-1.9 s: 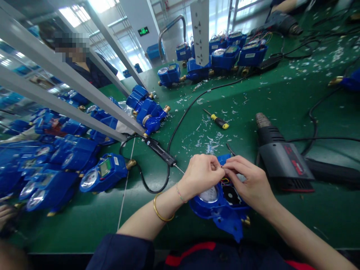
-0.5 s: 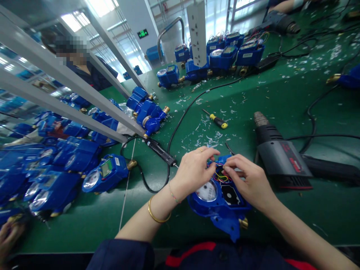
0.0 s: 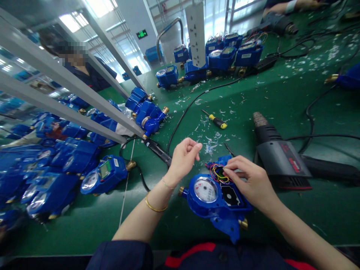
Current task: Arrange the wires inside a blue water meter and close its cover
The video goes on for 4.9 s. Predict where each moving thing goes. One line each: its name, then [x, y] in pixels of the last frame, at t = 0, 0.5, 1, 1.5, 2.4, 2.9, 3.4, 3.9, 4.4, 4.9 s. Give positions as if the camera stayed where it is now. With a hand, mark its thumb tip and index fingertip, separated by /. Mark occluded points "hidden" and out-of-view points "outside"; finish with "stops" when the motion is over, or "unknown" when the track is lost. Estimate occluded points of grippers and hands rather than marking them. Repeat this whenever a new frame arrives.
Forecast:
blue water meter: [217, 197] [218, 196] [218, 197] [220, 198] [216, 206] [212, 201] [203, 185] [204, 185] [206, 181] [208, 178]
blue plastic meter cover: [224, 160] [224, 160] [224, 160] [224, 160] [210, 163] [209, 163] [203, 153] [195, 154] stops
left hand: [205, 146]/[201, 152] [207, 161]/[212, 154] [208, 174]/[207, 180] [217, 225]/[206, 173] [182, 183]/[191, 182] [196, 169]/[199, 171] [193, 172]/[185, 154] [191, 146]/[182, 156] [190, 149]/[187, 160] [192, 148]/[190, 157]
right hand: [226, 169]/[225, 174] [229, 176]/[227, 176] [228, 178]/[228, 178] [232, 186]/[227, 184] [230, 196]/[220, 168] [231, 182]/[222, 162] [205, 154]/[199, 152] [211, 165]/[207, 159] [212, 165]/[217, 170] [227, 157]/[225, 154]

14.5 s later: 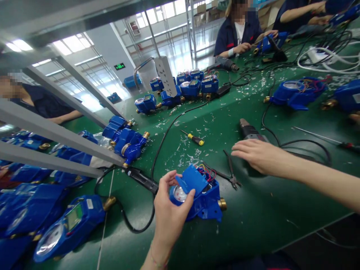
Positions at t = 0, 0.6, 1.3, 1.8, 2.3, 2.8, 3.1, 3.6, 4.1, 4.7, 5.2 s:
blue water meter: [198, 198] [198, 200] [196, 192] [197, 191] [198, 191] stops
blue plastic meter cover: [193, 180] [201, 187] [205, 191] [206, 191] [207, 192] [207, 191] [208, 191] [204, 189] [204, 188] [210, 191] [210, 190]
black-handled cutting pliers: [229, 176] [234, 190] [240, 201] [237, 199] [239, 202] [247, 202] [240, 202] [233, 193] [228, 189] [228, 188] [233, 192]
left hand: [191, 190]/[176, 174] [201, 199]/[191, 179] [210, 203]/[199, 191] [210, 202]/[199, 190] [209, 202]/[199, 189] [210, 201]/[200, 188] [211, 202]/[201, 190] [203, 199]/[194, 186] [204, 201]/[196, 186] [210, 204]/[203, 188] [211, 203]/[203, 187]
right hand: [252, 159]/[237, 158] [259, 194]/[231, 183] [262, 214]/[240, 190] [257, 214]/[237, 183] [256, 217]/[238, 188] [261, 217]/[244, 191] [258, 218]/[240, 196] [245, 200]/[232, 180] [240, 199]/[225, 180] [238, 201]/[228, 193] [247, 200]/[233, 187]

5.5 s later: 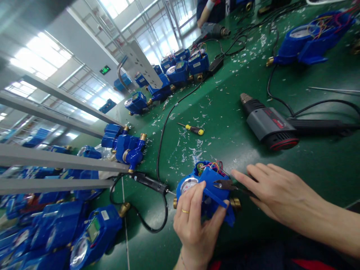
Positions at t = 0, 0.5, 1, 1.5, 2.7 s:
blue plastic meter cover: [214, 187] [214, 187] [215, 188] [211, 187] [187, 171]
black-handled cutting pliers: [235, 188] [236, 179] [234, 178] [230, 170] [223, 157]
left hand: [218, 200]/[205, 186] [218, 199]/[206, 187] [219, 202]/[208, 188] [210, 199]/[198, 185] [176, 160]/[182, 157]
right hand: [252, 184]/[234, 174] [251, 187]/[232, 171] [245, 187]/[233, 179] [241, 180]/[236, 186] [212, 168]/[220, 173]

